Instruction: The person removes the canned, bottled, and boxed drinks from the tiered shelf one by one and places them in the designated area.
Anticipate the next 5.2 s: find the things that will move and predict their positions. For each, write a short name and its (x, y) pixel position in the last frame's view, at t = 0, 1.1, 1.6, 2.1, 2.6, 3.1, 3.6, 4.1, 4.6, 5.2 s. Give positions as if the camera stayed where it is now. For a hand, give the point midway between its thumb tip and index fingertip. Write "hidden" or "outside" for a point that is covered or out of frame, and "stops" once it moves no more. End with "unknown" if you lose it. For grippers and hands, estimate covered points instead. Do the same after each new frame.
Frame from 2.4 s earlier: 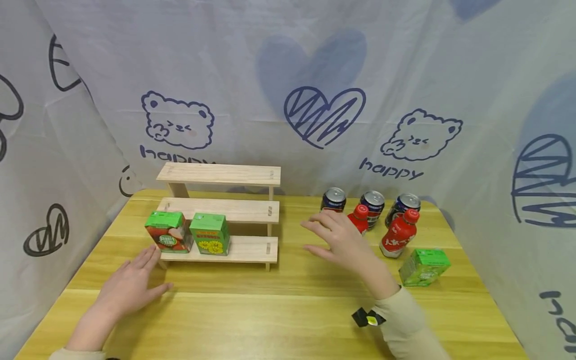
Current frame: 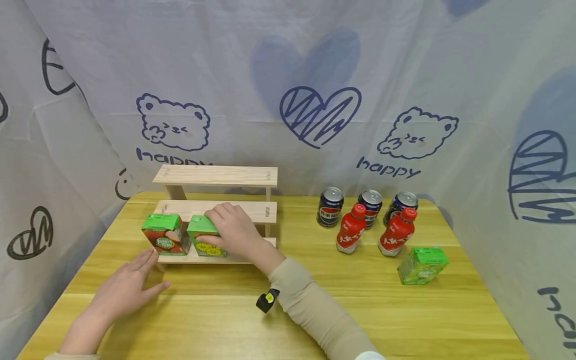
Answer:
green juice box with yellow lemon picture: (207, 236) (231, 242) (263, 243) (299, 243) (330, 248) (359, 257) (371, 264) stops
right hand: (204, 226) (227, 233) (258, 234) (292, 233) (323, 237) (351, 244) (360, 253) (366, 256) (370, 253) (371, 252)

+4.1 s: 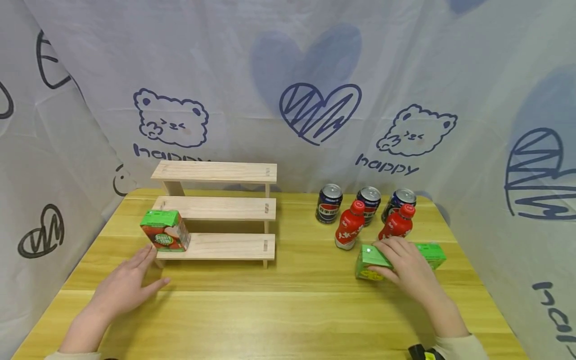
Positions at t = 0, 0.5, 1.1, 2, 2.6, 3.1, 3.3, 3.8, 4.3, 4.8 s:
right hand: (365, 252) (369, 249) (369, 248) (364, 245) (330, 239) (286, 243) (267, 244) (231, 234) (203, 226) (181, 226)

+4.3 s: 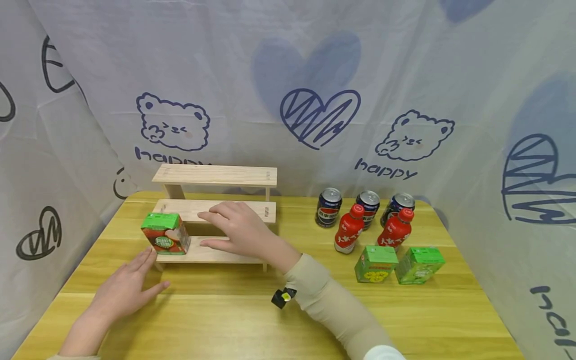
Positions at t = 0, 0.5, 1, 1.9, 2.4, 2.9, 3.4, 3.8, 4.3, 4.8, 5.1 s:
red and green juice box: (166, 233) (166, 233) (164, 234) (164, 234) (168, 234) (178, 237) (193, 242) (215, 246) (248, 243) (284, 250) (300, 255)
right hand: (203, 228) (181, 228) (170, 221) (165, 222) (170, 222) (181, 226) (195, 232) (214, 237) (246, 235) (279, 241) (294, 245)

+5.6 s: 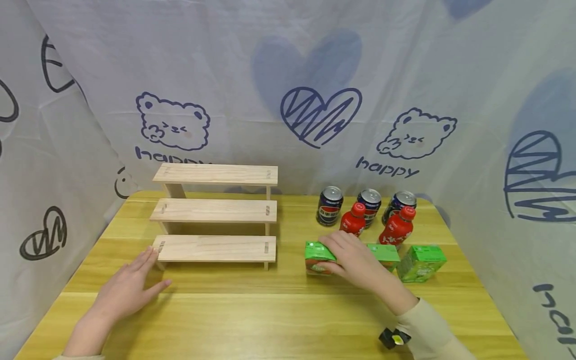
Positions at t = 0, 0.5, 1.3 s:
red and green juice box: (321, 258) (331, 262) (333, 261)
right hand: (314, 249) (323, 253) (327, 249)

